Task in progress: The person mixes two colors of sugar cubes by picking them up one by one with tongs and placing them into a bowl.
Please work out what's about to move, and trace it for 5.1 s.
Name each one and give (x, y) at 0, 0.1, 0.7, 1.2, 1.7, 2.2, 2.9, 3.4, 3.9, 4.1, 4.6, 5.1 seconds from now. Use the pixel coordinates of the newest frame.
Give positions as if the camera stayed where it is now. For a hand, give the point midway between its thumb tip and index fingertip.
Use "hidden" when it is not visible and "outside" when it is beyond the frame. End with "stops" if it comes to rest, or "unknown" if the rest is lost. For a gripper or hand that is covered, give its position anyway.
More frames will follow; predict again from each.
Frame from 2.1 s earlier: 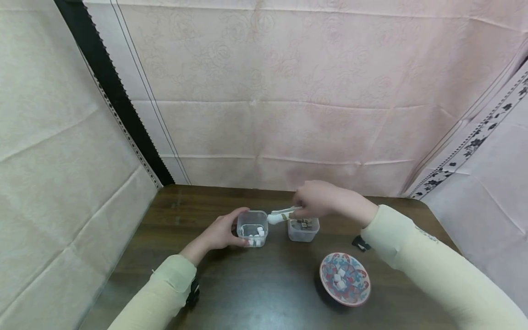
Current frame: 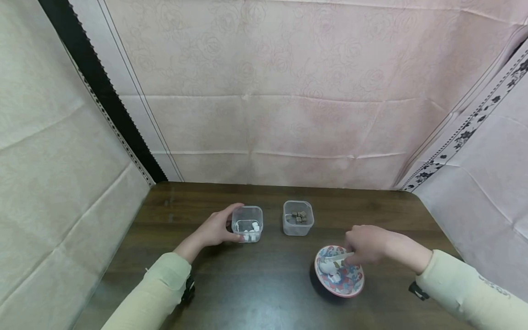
small white tongs: (336, 261) (337, 261) (341, 258) (308, 232) (274, 215) (262, 212) (254, 215) (252, 221) (251, 222) (250, 222) (251, 220) (255, 212)
right hand: (350, 266) (350, 266) (356, 262) (326, 237) (289, 218) (275, 215) (263, 215) (259, 215) (254, 214) (253, 215) (254, 215) (268, 211)

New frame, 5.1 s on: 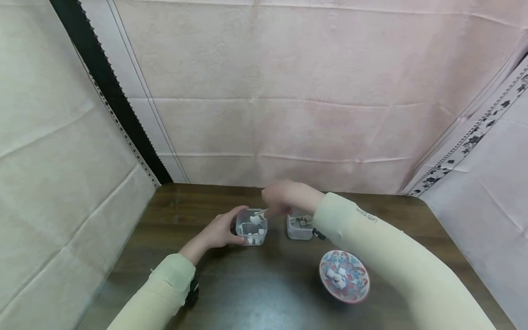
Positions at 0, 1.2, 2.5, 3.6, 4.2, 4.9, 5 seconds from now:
small white tongs: (260, 215) (327, 227) (351, 267) (337, 243) (295, 223) (265, 218) (262, 219)
white sugar cube: (253, 221) (313, 231) (338, 271) hidden hidden hidden hidden
right hand: (273, 214) (344, 231) (369, 272) (353, 252) (310, 228) (278, 219) (274, 219)

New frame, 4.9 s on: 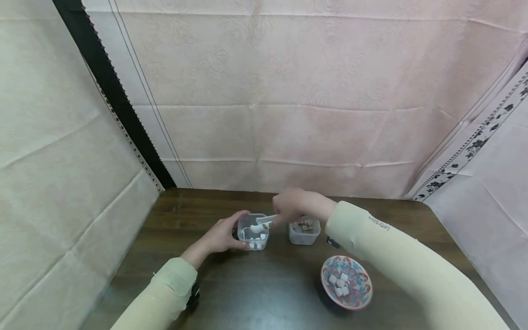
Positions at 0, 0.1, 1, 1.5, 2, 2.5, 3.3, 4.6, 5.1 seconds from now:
small white tongs: (266, 223) (263, 224) (254, 231) (253, 229) (254, 229) (253, 231) (260, 222) (329, 235) (351, 261)
white sugar cube: hidden hidden hidden hidden hidden hidden (251, 229) (313, 238) (334, 264)
right hand: (278, 223) (275, 224) (263, 228) (262, 226) (260, 226) (258, 228) (271, 221) (345, 239) (365, 266)

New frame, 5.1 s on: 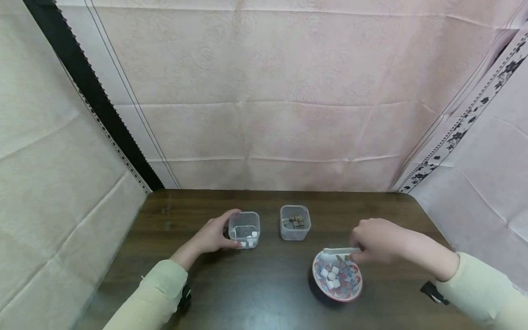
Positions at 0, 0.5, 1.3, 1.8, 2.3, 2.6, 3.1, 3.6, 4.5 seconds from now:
small white tongs: (341, 254) (338, 272) (297, 237) (280, 233) (270, 228) (260, 223) (249, 227) (245, 231) (245, 230)
white sugar cube: (325, 258) (324, 278) hidden hidden hidden hidden hidden hidden hidden
right hand: (355, 259) (353, 275) (315, 240) (296, 234) (287, 228) (275, 223) (258, 222) (250, 224) (250, 223)

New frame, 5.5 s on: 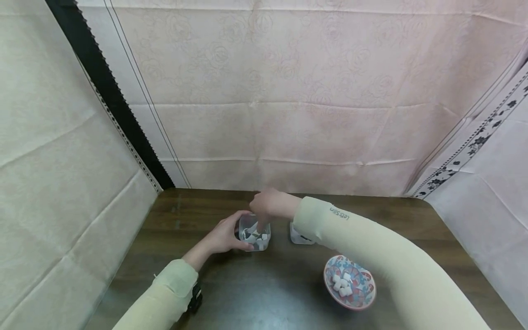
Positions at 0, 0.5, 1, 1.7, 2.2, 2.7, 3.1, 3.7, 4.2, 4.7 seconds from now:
small white tongs: (253, 232) (253, 234) (253, 232) (271, 220) (305, 223) (341, 239) (354, 253) (355, 265) (350, 259) (317, 233)
white sugar cube: hidden hidden hidden (261, 226) (290, 229) (325, 243) (338, 257) (341, 270) hidden hidden
right hand: (258, 224) (256, 227) (255, 225) (284, 219) (319, 225) (355, 243) (368, 259) (370, 270) (366, 262) (333, 236)

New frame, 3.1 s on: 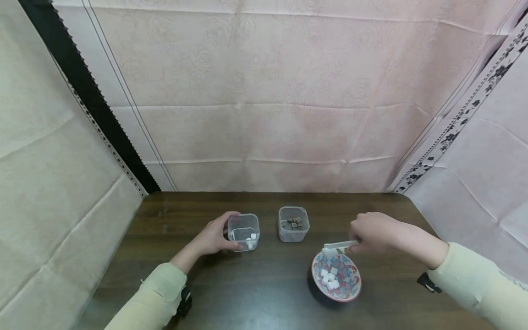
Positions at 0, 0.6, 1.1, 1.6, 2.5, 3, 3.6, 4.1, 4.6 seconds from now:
small white tongs: (340, 247) (342, 259) (337, 253) (305, 230) (253, 223) (245, 230) (243, 233) (243, 234) hidden
white sugar cube: (325, 251) (328, 264) hidden hidden hidden hidden hidden hidden hidden
right hand: (353, 252) (355, 262) (351, 255) (319, 232) (263, 220) (254, 226) (248, 229) stops

